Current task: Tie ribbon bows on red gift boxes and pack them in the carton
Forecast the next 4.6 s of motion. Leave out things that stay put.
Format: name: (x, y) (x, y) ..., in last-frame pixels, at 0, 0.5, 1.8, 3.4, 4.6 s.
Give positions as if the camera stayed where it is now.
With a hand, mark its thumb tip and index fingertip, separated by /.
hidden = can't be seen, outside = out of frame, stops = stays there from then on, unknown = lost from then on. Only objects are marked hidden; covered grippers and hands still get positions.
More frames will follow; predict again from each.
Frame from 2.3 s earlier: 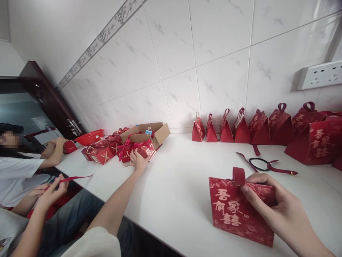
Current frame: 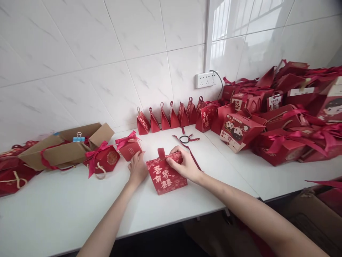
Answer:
triangular red gift box with gold characters and strap: (167, 173) (168, 172) (168, 172) (171, 171) (179, 154)
left hand: (149, 163)/(145, 153) (150, 149)/(159, 146) (166, 160)/(167, 157) (165, 157)/(165, 151) (177, 166)/(165, 144)
right hand: (168, 158)/(173, 159) (168, 158)/(174, 159) (171, 160)/(173, 161) (171, 157)/(174, 152) (185, 143)/(184, 146)

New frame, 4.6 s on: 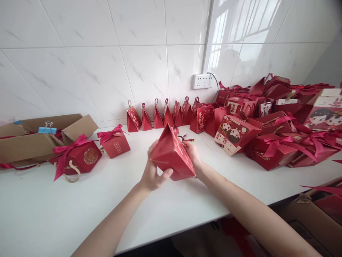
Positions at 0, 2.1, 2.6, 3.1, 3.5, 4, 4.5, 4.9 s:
red gift box with satin bow and dark cord: (272, 151) (272, 151) (272, 151) (272, 151) (268, 148) (267, 164) (155, 141) (158, 146)

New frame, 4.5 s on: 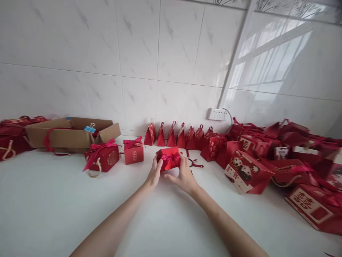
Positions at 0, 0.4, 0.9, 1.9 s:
red gift box with satin bow and dark cord: (169, 158) (170, 164) (174, 166) (175, 166)
left hand: (162, 157)/(161, 153) (167, 162)/(167, 158) (167, 170)/(171, 162) (159, 164)/(162, 157)
right hand: (165, 175)/(178, 151) (178, 166)/(182, 160) (186, 161)/(186, 171) (178, 178)/(185, 153)

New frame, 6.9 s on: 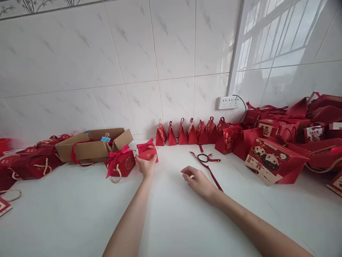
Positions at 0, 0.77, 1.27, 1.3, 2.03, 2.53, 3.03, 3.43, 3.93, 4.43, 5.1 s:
small tapered red gift box with bow: (148, 152) (161, 146) (189, 168) (191, 169) (188, 165) stops
left hand: (155, 155)/(136, 154) (171, 148)/(151, 145) (186, 178)/(177, 156) (186, 179)/(179, 157) unknown
right hand: (185, 176)/(182, 177) (185, 178)/(182, 179) (205, 158)/(200, 153) (204, 158)/(199, 153) (195, 162)/(195, 157) (195, 166)/(203, 171) (193, 175)/(200, 179) (193, 183)/(204, 188) (196, 163)/(200, 168) (198, 161)/(201, 168) (198, 160)/(201, 167)

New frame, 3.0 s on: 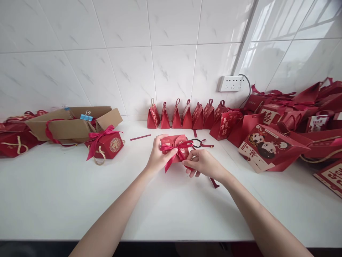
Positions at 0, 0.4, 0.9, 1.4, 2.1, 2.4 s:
left hand: (176, 148)/(168, 137) (176, 149)/(168, 138) (174, 148)/(169, 142) (168, 143)/(166, 147) stops
right hand: (182, 161)/(189, 165) (180, 170)/(192, 174) (186, 148)/(189, 154) (188, 147)/(191, 154) (188, 146)/(192, 153) (180, 171)/(186, 133)

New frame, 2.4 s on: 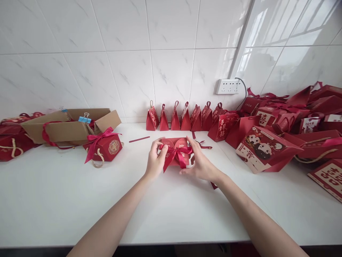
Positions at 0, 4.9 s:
hexagonal red gift box with gold emblem and rope handle: (105, 146) (121, 146)
left hand: (166, 145)/(164, 149) (129, 145)/(105, 142)

